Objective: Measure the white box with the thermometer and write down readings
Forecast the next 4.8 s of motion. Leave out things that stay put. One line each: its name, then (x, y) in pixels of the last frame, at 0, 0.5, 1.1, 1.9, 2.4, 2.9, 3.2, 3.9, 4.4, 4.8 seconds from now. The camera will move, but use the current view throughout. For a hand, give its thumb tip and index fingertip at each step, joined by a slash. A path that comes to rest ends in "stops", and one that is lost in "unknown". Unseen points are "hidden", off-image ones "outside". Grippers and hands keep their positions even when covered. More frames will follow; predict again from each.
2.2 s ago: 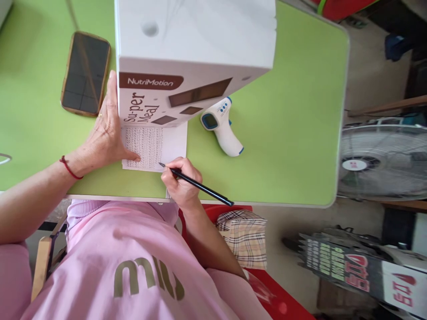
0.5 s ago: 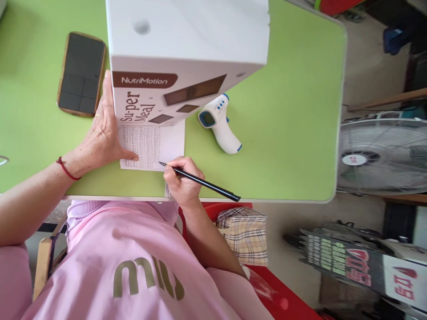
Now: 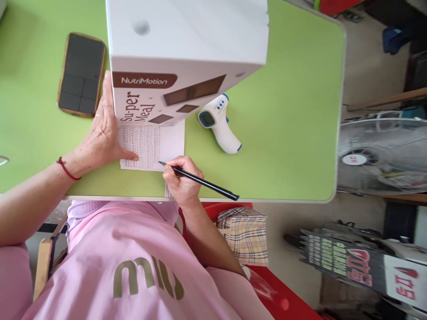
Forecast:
white NutriMotion box: (179, 69) (180, 69) (178, 68) (168, 73) (160, 76) (165, 83) (167, 84) (168, 85) (168, 84) (167, 82)
white and blue infrared thermometer: (219, 124) (219, 124) (219, 124) (212, 118) (244, 150) (179, 169) (174, 165) (174, 165) (175, 169) (178, 169)
black pen: (199, 180) (198, 182) (205, 184) (201, 164) stops
right hand: (168, 166)/(168, 169) (166, 166)/(167, 169) (173, 165)/(171, 166) (200, 135)/(217, 114) (222, 167)/(201, 146) (157, 185)/(156, 183) (152, 180)/(153, 174) stops

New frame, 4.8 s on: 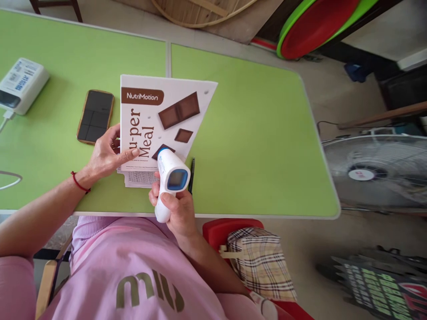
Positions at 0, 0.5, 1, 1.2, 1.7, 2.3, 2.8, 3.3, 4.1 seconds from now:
white NutriMotion box: (163, 120) (162, 106) (162, 114) (164, 113) (166, 112) (172, 111) stops
white and blue infrared thermometer: (169, 180) (209, 142) (205, 148) stops
black pen: (191, 179) (191, 179) (191, 179) (191, 179) (208, 174) (196, 197) (191, 196) stops
left hand: (142, 155)/(133, 133) (138, 153)/(123, 111) (137, 155)/(133, 126) (142, 168)/(133, 126) (144, 184)/(125, 116) (143, 180)/(128, 119) (142, 184)/(132, 122) (143, 183)/(132, 119) (143, 184)/(136, 126)
right hand: (156, 194)/(157, 192) (200, 152)/(215, 141) (198, 155)/(207, 151) (188, 170)/(197, 166) (200, 181)/(209, 168) (167, 185)/(170, 185) (166, 185)/(169, 192) stops

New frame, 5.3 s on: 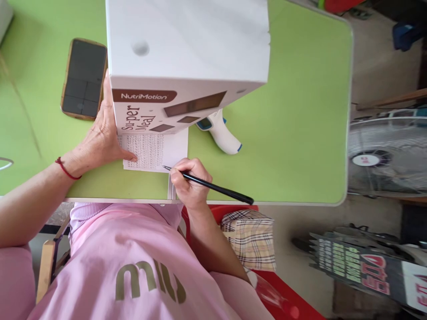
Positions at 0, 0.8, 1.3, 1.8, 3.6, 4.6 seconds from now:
white NutriMotion box: (181, 73) (181, 73) (180, 74) (181, 73) (172, 76) (156, 87)
white and blue infrared thermometer: (218, 129) (218, 129) (218, 129) (218, 129) (209, 124) (167, 166)
black pen: (208, 184) (204, 185) (202, 185) (202, 185) (168, 167) (168, 167)
left hand: (138, 165)/(130, 93) (139, 163)/(125, 85) (138, 164)/(128, 89) (138, 165)/(130, 91) (138, 132)/(125, 90) (132, 124)/(116, 101)
right hand: (172, 169)/(177, 177) (170, 169)/(176, 177) (169, 168)/(175, 176) (169, 168)/(174, 176) (200, 138)/(214, 121) (149, 181)/(149, 180)

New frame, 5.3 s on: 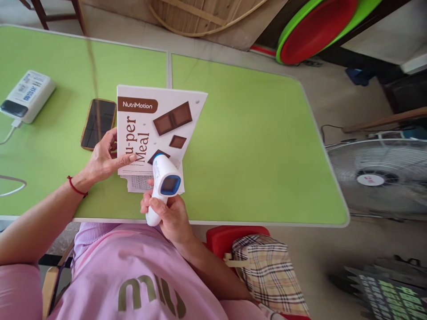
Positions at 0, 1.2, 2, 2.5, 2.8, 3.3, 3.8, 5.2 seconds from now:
white NutriMotion box: (157, 129) (156, 130) (154, 114) (164, 123) (163, 124) (167, 120) (169, 118) (170, 118)
white and blue infrared thermometer: (162, 186) (164, 188) (213, 164) (198, 157) (203, 162) stops
black pen: (169, 189) (169, 189) (169, 189) (169, 189) (169, 189) (188, 187) (198, 206) (197, 211)
left hand: (139, 160)/(129, 137) (138, 168)/(130, 142) (138, 162)/(126, 130) (141, 164)/(130, 126) (142, 177)/(130, 127) (142, 190)/(132, 126) (142, 191)/(134, 126) (139, 191)/(126, 124)
right hand: (148, 199)/(147, 198) (147, 200)/(147, 196) (191, 178)/(192, 173) (194, 160)/(202, 156) (189, 167)/(192, 167) (186, 193)/(182, 176) (175, 193)/(172, 188) (168, 193)/(168, 199)

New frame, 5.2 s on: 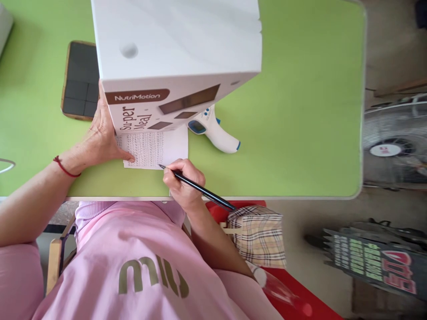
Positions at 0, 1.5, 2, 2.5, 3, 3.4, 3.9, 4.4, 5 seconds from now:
white NutriMotion box: (171, 69) (170, 68) (169, 68) (169, 68) (169, 67) (167, 78) (167, 84) (155, 57) (166, 81)
white and blue infrared thermometer: (213, 129) (213, 129) (213, 129) (213, 129) (213, 129) (213, 129) (203, 129) (238, 154) (167, 167)
black pen: (197, 187) (202, 188) (199, 188) (198, 187) (200, 187) (178, 160) (175, 164) stops
left hand: (134, 168)/(114, 84) (136, 165)/(123, 92) (135, 164)/(126, 96) (135, 165)/(128, 99) (137, 165)/(125, 94) (137, 163)/(117, 81) (136, 136)/(124, 103) (132, 126)/(121, 93) (136, 130)/(129, 97)
right hand: (166, 169)/(166, 175) (170, 168)/(172, 175) (170, 168)/(171, 176) (170, 168)/(170, 175) (170, 168)/(171, 174) (183, 148)/(169, 143) (194, 143)/(208, 117) (200, 172)/(199, 152) (147, 181)/(153, 178)

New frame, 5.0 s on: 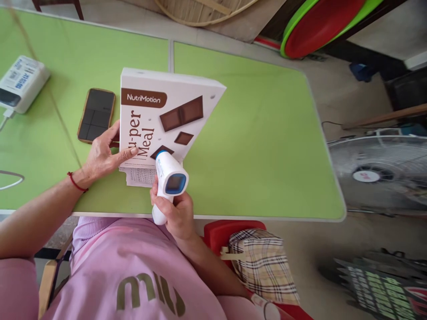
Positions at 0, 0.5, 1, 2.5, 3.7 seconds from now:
white NutriMotion box: (165, 119) (164, 117) (165, 117) (159, 109) (165, 105)
white and blue infrared thermometer: (167, 184) (166, 181) (166, 180) (196, 150) (203, 157)
black pen: (174, 183) (174, 183) (174, 183) (174, 183) (196, 195)
left hand: (142, 153)/(136, 128) (141, 153)/(135, 127) (141, 153)/(135, 127) (136, 146)/(128, 124) (141, 185)/(130, 124)
right hand: (149, 198)/(154, 196) (150, 193)/(151, 189) (148, 193)/(149, 187) (192, 156)/(204, 156) (174, 185)/(169, 178)

